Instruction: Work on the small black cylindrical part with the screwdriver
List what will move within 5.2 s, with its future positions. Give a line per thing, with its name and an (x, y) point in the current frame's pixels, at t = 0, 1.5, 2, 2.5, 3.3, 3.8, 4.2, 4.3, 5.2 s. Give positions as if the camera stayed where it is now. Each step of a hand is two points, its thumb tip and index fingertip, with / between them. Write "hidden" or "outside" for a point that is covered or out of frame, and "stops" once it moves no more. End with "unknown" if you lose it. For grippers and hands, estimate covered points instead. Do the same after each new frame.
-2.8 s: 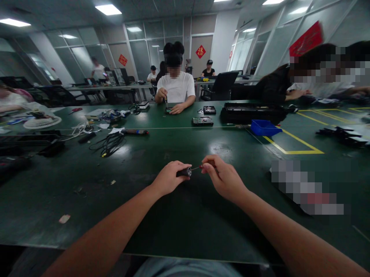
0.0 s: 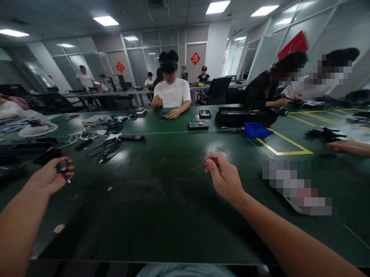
right hand: (207, 160)/(205, 162) (205, 162)/(202, 164) (201, 164)/(200, 165) (202, 163)/(200, 161) (200, 164)/(203, 167) (209, 159)/(206, 157) (206, 160)/(205, 159) stops

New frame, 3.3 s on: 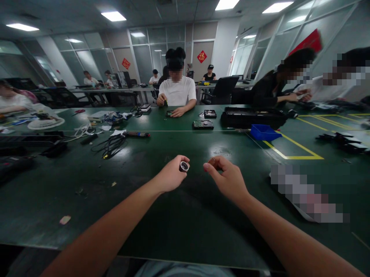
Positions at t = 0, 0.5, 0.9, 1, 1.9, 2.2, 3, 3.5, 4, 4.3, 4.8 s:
black cylindrical part with silver rim: (183, 167) (188, 172) (187, 171) (188, 172) (187, 171) (187, 171) (188, 171) (188, 173) (187, 172) (184, 166) (190, 172)
left hand: (184, 173)/(189, 162) (191, 177)/(195, 168) (191, 177)/(195, 167) (191, 177)/(195, 168) (191, 176)/(194, 166) (191, 176)/(194, 167) (191, 175)/(195, 165) (190, 178)/(195, 167) (191, 177)/(192, 168) (188, 170)/(188, 161) (195, 175)/(195, 172)
right hand: (205, 164)/(208, 168) (214, 159)/(212, 158) (211, 161)/(210, 160) (210, 161)/(209, 160) (210, 162)/(206, 162) (211, 163)/(206, 162) (217, 154)/(214, 159) (210, 161)/(208, 164) (210, 162)/(208, 163) (210, 161)/(209, 162) (213, 159)/(211, 159)

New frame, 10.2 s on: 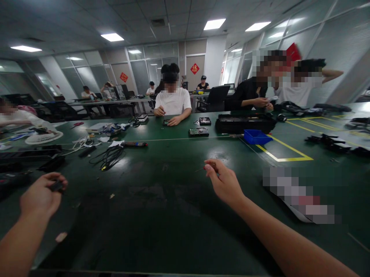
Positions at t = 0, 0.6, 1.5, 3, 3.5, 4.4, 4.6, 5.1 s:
small red-handled screwdriver: (205, 168) (205, 170) (205, 177) (205, 169) (205, 168) (205, 169) stops
black cylindrical part with silver rim: (57, 186) (176, 183) (185, 180) (186, 177) stops
left hand: (56, 183)/(55, 177) (178, 184)/(186, 179) (187, 184)/(192, 178) (190, 182)/(192, 171) stops
right hand: (206, 166)/(203, 163) (205, 168)/(203, 163) (205, 169)/(203, 172) (208, 164)/(206, 165) (208, 163)/(206, 165) (208, 165)/(206, 167) (207, 164)/(206, 167) (207, 168)/(204, 169)

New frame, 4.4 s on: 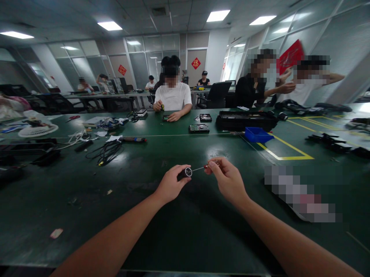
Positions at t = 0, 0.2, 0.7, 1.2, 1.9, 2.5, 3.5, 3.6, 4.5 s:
black cylindrical part with silver rim: (186, 173) (186, 174) (186, 174) (185, 175) (186, 174) (186, 175) (178, 166) (177, 166) (186, 174)
left hand: (189, 178)/(191, 167) (189, 179)/(192, 167) (189, 179)/(192, 168) (188, 179)/(192, 168) (188, 179)/(192, 167) (188, 180)/(193, 167) (183, 169)/(182, 160) (181, 166)/(181, 159) (192, 176)/(190, 175)
right hand: (209, 162)/(207, 164) (209, 162)/(207, 165) (209, 165)/(205, 166) (209, 162)/(203, 164) (216, 156)/(212, 161) (209, 165)/(207, 165) stops

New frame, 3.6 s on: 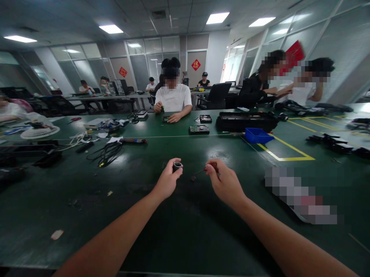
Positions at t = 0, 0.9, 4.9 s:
black cylindrical part with silver rim: (177, 167) (186, 175) hidden
left hand: (181, 168)/(181, 161) (192, 177)/(191, 176) unknown

